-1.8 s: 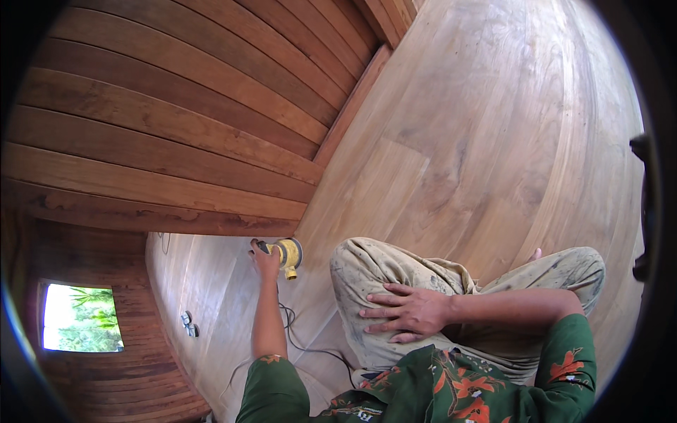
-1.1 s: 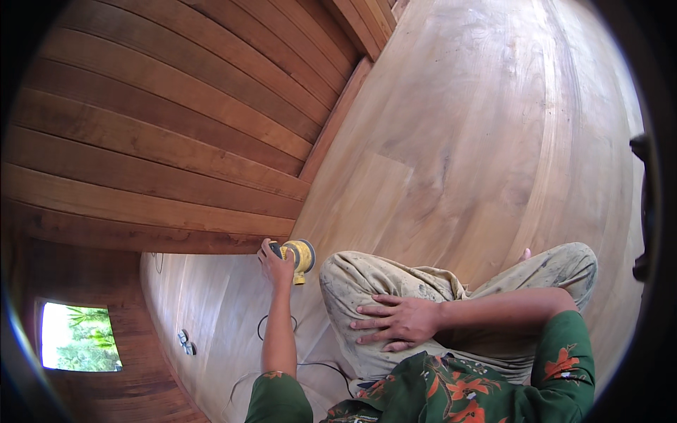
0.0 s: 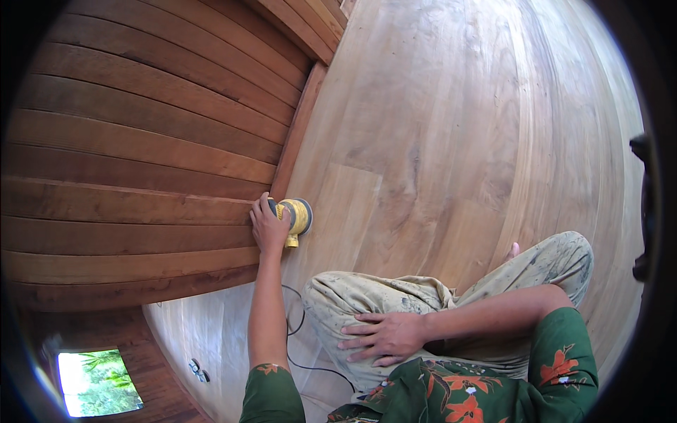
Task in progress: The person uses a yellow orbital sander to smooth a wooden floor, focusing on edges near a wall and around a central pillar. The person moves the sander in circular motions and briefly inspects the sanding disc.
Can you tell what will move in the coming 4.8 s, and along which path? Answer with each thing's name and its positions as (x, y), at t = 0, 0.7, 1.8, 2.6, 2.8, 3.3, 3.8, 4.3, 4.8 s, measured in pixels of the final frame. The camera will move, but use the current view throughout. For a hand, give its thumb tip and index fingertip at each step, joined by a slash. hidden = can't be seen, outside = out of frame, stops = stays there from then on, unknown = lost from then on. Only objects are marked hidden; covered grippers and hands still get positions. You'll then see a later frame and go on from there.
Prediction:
yellow orbital sander: (292, 217) (300, 182) (310, 149) (324, 120) (329, 106) (350, 72) (359, 54) (360, 45) (373, 41)
black sander power cord: (296, 364) (296, 364) (296, 364) (332, 160) (344, 151) (396, 150) (425, 161) (428, 174) (438, 167)
left hand: (284, 210)/(266, 193) (292, 170)/(275, 153) (319, 178)/(287, 176) (376, 168)/(357, 156) (385, 169)/(361, 156) (406, 178)/(395, 164) (413, 185)/(409, 179) (409, 190)/(408, 188) (415, 191)/(417, 195)
right hand: (377, 365)/(350, 358) (375, 368)/(348, 359) (334, 177)/(330, 140) (312, 112)/(304, 86) (316, 96)/(308, 70) (334, 59)/(333, 36) (343, 42)/(349, 18) (342, 33)/(350, 12) (357, 31)/(362, 8)

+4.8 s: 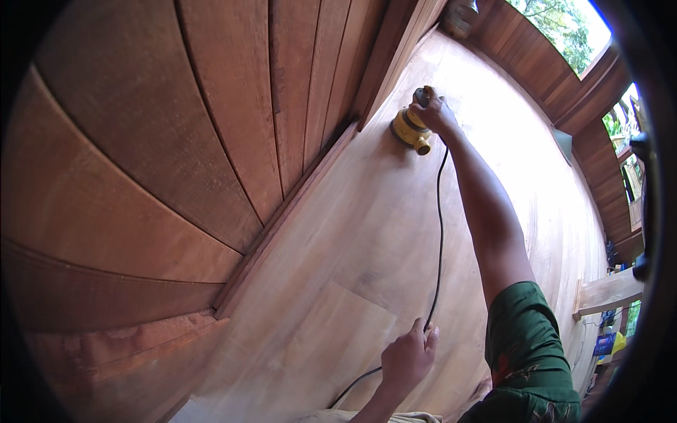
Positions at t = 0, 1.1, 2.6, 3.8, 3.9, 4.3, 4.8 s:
yellow orbital sander: (413, 126) (269, 343) (264, 312) (328, 254) (330, 254) (339, 245) (545, 260)
black sander power cord: (436, 296) (381, 381) (387, 375) (428, 324) (429, 325) (432, 330) (462, 357)
left hand: (435, 330)/(426, 330) (449, 373)/(457, 358) (472, 355)/(474, 341) (440, 357)/(443, 339) (440, 357)/(443, 339) (438, 363)/(442, 346) (438, 372)/(428, 351)
right hand: (410, 105)/(427, 86) (273, 360)/(253, 317) (266, 320)/(265, 265) (324, 242)/(317, 196) (324, 241)/(317, 195) (332, 234)/(330, 191) (567, 258)/(576, 241)

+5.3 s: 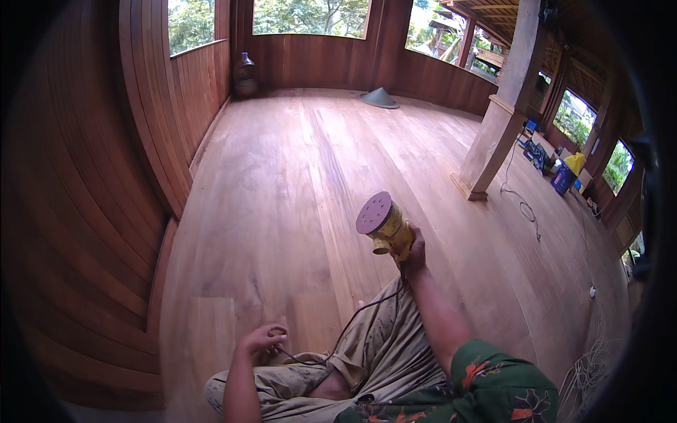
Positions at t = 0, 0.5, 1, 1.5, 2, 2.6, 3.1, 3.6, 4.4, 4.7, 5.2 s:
yellow orbital sander: (386, 225) (375, 228) (376, 232) (378, 241) (386, 248) (392, 249) (398, 251) (406, 252) (357, 247) (356, 245) (421, 229)
black sander power cord: (344, 330) (329, 346) (325, 348) (381, 310) stops
left hand: (287, 337)/(285, 333) (274, 338)/(274, 339) (276, 331)/(272, 326) (375, 278)/(368, 255) (405, 285)/(402, 260) (410, 286)/(415, 263) (390, 265)/(374, 241) (389, 246)/(383, 245) (380, 252)/(349, 224) (378, 249)/(352, 220) (445, 233)/(409, 205)
right hand: (412, 223)/(398, 225) (398, 224)/(381, 220) (401, 226)/(383, 222) (404, 228)/(384, 219) (410, 229)/(387, 216) (416, 229)/(392, 216) (418, 232)/(393, 218) (418, 231)/(394, 216) (381, 234)/(365, 223) (382, 229)/(367, 219) (455, 232)/(443, 213)

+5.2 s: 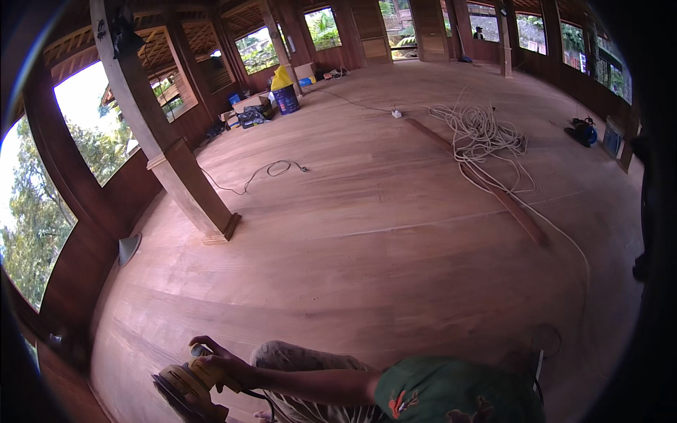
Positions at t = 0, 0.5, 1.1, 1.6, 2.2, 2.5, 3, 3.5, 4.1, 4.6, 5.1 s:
yellow orbital sander: (191, 382) (219, 250) (218, 290) (236, 270) (195, 321) (193, 319) (192, 310) (148, 277) (241, 241) (273, 219) (271, 225)
black sander power cord: (269, 404) (241, 377) (225, 400) (287, 284) stops
left hand: (184, 393)/(167, 386) outside outside outside outside outside outside (262, 408)/(248, 411) (251, 381)/(240, 384) (233, 326)/(224, 324) (237, 326)/(224, 322)
right hand: (202, 356)/(190, 343) (258, 245)/(252, 244) (242, 282)/(253, 271) (250, 258)/(263, 259) (188, 308)/(199, 296) (186, 312)/(187, 295) (185, 305)/(182, 288) (147, 274)/(146, 253) (239, 233)/(241, 220) (272, 213)/(273, 201) (268, 219)/(266, 207)

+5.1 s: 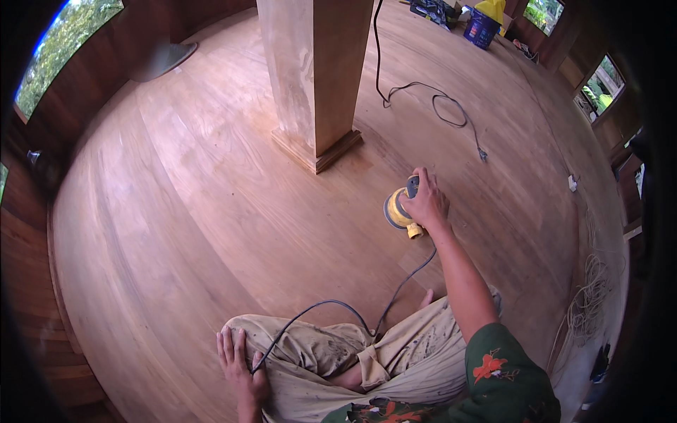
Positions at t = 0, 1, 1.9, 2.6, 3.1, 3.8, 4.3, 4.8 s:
yellow orbital sander: (403, 206) (404, 206) (403, 206) (409, 198) (414, 195) (414, 192) (413, 196) (423, 211)
left hand: (260, 355)/(242, 332) (261, 354)/(243, 332) (263, 353)/(244, 331) (262, 353)/(244, 332) (261, 353)/(243, 332) (329, 322)/(318, 288) (427, 184)/(406, 167) (428, 206)/(424, 178)
right hand: (405, 194)/(416, 174) (403, 192)/(416, 172) (403, 191)/(416, 173) (414, 204)/(433, 167) (422, 209)/(443, 179) (409, 209)/(431, 190) (430, 191)/(431, 199) (485, 176)/(490, 169)

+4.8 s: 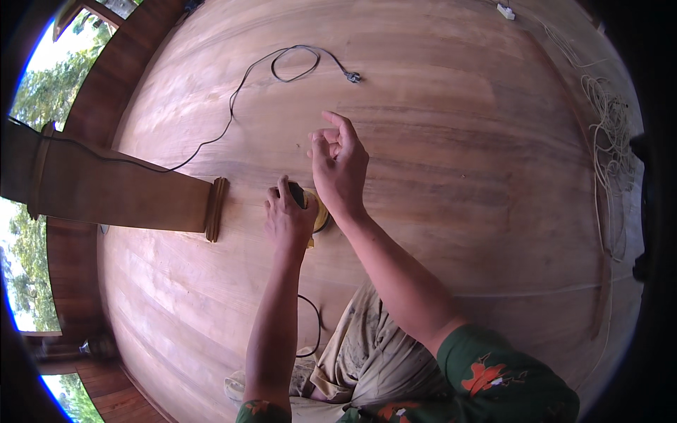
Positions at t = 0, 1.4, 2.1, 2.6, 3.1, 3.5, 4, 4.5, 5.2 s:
yellow orbital sander: (307, 209) (263, 275) (225, 225) (228, 208) (231, 194) (232, 192) (231, 198) (229, 207) (229, 196)
black sander power cord: (318, 323) (318, 323) (281, 335) (275, 329) (269, 322) (268, 322) (268, 323) (270, 328) (268, 322)
left hand: (309, 200)/(285, 178) (274, 266)/(246, 239) (220, 214)/(198, 203) (223, 195)/(201, 182) (226, 179)/(203, 166) (227, 178)/(205, 164) (225, 183)/(202, 170) (223, 195)/(202, 180) (225, 182)/(203, 168)
right hand: (318, 137)/(324, 119) (226, 274)/(217, 260) (268, 396)/(269, 391) (264, 389)/(268, 388) (257, 389)/(266, 385) (256, 381)/(266, 377) (248, 367)/(259, 366) stops

